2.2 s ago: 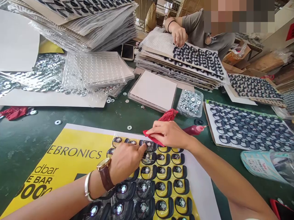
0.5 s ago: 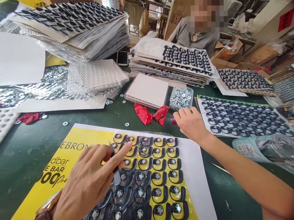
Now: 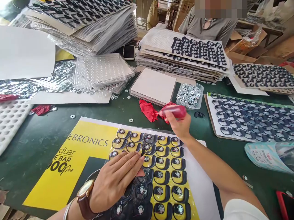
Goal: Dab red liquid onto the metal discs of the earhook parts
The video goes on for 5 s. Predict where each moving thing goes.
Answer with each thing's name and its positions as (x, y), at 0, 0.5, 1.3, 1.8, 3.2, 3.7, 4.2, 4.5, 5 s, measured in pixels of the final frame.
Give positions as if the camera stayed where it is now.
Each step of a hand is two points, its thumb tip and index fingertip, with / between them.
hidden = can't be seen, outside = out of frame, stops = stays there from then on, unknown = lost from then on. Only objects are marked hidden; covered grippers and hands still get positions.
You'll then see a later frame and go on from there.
red squeeze bottle: (174, 112) (160, 134) (161, 135) (161, 132) (162, 131) (163, 131) (161, 135) (160, 136) (165, 146)
black tweezers: (141, 158) (145, 156) (146, 157) (146, 156) (146, 155) (138, 166) (127, 155) (129, 149) (141, 170)
left hand: (137, 171)/(145, 160) (146, 172)/(149, 162) (146, 174)/(150, 163) (146, 173)/(150, 163) (145, 171)/(149, 162) (142, 163)/(148, 159) (138, 150)/(143, 151) (137, 148)/(142, 148) (139, 187)/(146, 177)
right hand: (166, 112)/(165, 113) (150, 140)/(152, 139) (150, 140)/(153, 139) (150, 137)/(153, 135) (151, 135)/(153, 138) (152, 135)/(154, 140) (149, 140)/(152, 141) (149, 143)/(153, 143) (154, 152)/(157, 151)

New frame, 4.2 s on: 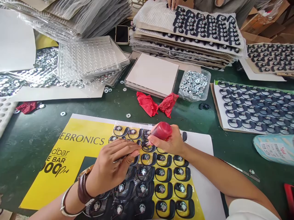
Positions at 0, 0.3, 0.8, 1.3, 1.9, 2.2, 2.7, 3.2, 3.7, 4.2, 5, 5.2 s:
red squeeze bottle: (161, 132) (160, 133) (167, 145) (161, 150) (162, 145) (164, 144) (164, 142) (164, 141) (165, 142) (165, 143) (168, 142) (165, 142)
black tweezers: (123, 158) (124, 151) (140, 173) (143, 171) (143, 171) (143, 171) (143, 171) (143, 171) (131, 190) (125, 190) (126, 175) (125, 180)
left hand: (135, 151)/(142, 151) (134, 148)/(140, 148) (138, 192)/(145, 181) (142, 194)/(147, 181) (142, 193)/(147, 180) (142, 192)/(147, 180) (141, 190)/(147, 180) (140, 189)/(148, 180) (138, 185)/(146, 177) (135, 180)/(144, 175) (134, 170)/(142, 169) (134, 174)/(143, 172)
right hand: (148, 138)/(151, 138) (147, 142)/(153, 141) (154, 153)/(157, 150) (148, 158)/(150, 151) (149, 153)/(153, 149) (151, 150)/(156, 148) (151, 148)/(155, 149) (152, 147)/(155, 148) (151, 147)/(156, 150) (151, 148)/(156, 151) (154, 147)/(158, 148) (152, 146)/(156, 148)

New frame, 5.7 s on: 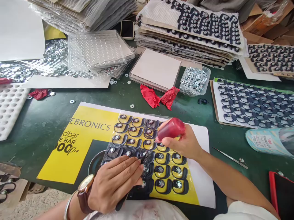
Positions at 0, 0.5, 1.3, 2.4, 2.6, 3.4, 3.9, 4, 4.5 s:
red squeeze bottle: (170, 130) (160, 144) (162, 143) (161, 141) (162, 141) (160, 145) (177, 133) (178, 132) (180, 127)
black tweezers: (130, 186) (130, 189) (131, 189) (130, 191) (131, 191) (122, 173) (121, 175) (124, 162) (127, 152)
left hand: (138, 176)/(144, 168) (138, 184)/(143, 175) (139, 184)/(144, 174) (137, 181)/(144, 174) (138, 181)/(144, 174) (131, 167)/(139, 166) (131, 167)/(139, 160) (132, 161)/(139, 153) (132, 151)/(141, 144)
right hand: (159, 141)/(161, 138) (149, 153)/(151, 147) (149, 150)/(152, 146) (149, 146)/(152, 146) (149, 146)/(153, 147) (147, 154)/(151, 152) (170, 138)/(167, 134) (174, 131)/(169, 131) (178, 124)/(171, 127)

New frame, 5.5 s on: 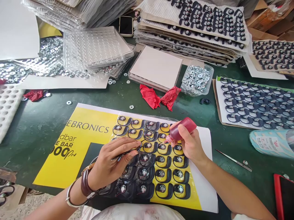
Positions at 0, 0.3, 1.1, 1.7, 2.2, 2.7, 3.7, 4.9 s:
red squeeze bottle: (182, 130) (187, 124) (168, 171) (161, 170) (164, 165) (162, 166) (166, 166) (163, 188)
black tweezers: (126, 152) (117, 147) outside outside outside outside (118, 208) outside
left hand: (134, 151)/(141, 145) (126, 147)/(131, 140) outside/(142, 217) outside/(146, 212) outside/(144, 212) outside/(144, 211) (132, 199)/(139, 201) outside
right hand: (179, 126)/(172, 130) (180, 123)/(177, 117) (154, 180)/(155, 167) (149, 179)/(150, 168) (152, 173)/(153, 166) (150, 174)/(151, 169) (152, 175)/(154, 171) (148, 203)/(151, 184)

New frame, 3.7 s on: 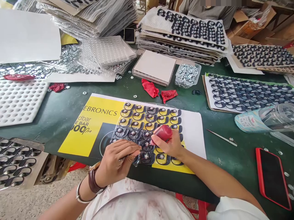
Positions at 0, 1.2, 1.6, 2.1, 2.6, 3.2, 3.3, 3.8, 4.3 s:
red squeeze bottle: (162, 133) (160, 148) (160, 146) (161, 143) (163, 144) (160, 148) (161, 148) (187, 143) (180, 149)
black tweezers: (127, 155) (132, 189) (133, 188) (132, 187) (128, 181) (125, 167) (126, 166) (145, 185) (157, 185)
left hand: (137, 152)/(142, 151) (140, 183)/(145, 175) (140, 183)/(145, 174) (140, 180)/(145, 173) (137, 176)/(144, 171) (134, 164)/(139, 164) (133, 163)/(139, 164) (152, 183)/(156, 173) (163, 181)/(166, 173)
right hand: (151, 138)/(153, 139) (149, 157)/(151, 148) (149, 154)/(152, 148) (149, 151)/(152, 148) (151, 148)/(154, 147) (149, 156)/(153, 152) (150, 157)/(153, 151) (175, 147)/(177, 142) (168, 155)/(170, 149)

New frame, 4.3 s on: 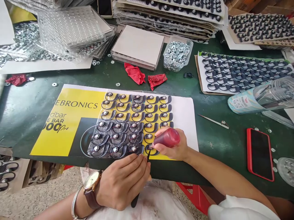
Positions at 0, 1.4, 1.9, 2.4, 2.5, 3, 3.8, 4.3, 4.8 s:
red squeeze bottle: (167, 139) (168, 133) (167, 136) (179, 124) (173, 122) (149, 132) (148, 134) (168, 123) (163, 127)
black tweezers: (142, 180) (139, 174) (132, 162) (99, 156) (94, 173) (111, 177) (110, 177) (132, 168) (140, 162)
left hand: (148, 175)/(152, 166) (146, 172)/(151, 164) (140, 160)/(148, 158) (111, 154)/(120, 149) (110, 163)/(120, 156) (119, 171)/(127, 163) (117, 171)/(126, 164) (139, 165)/(143, 156) (148, 158)/(150, 151)
right hand: (154, 147)/(156, 140) (155, 138)/(158, 141) (154, 143)/(156, 143) (167, 134)/(166, 126) (162, 131)/(163, 125) (136, 145)/(140, 137) (135, 147)/(139, 139) (156, 131)/(158, 123) (151, 135)/(154, 127)

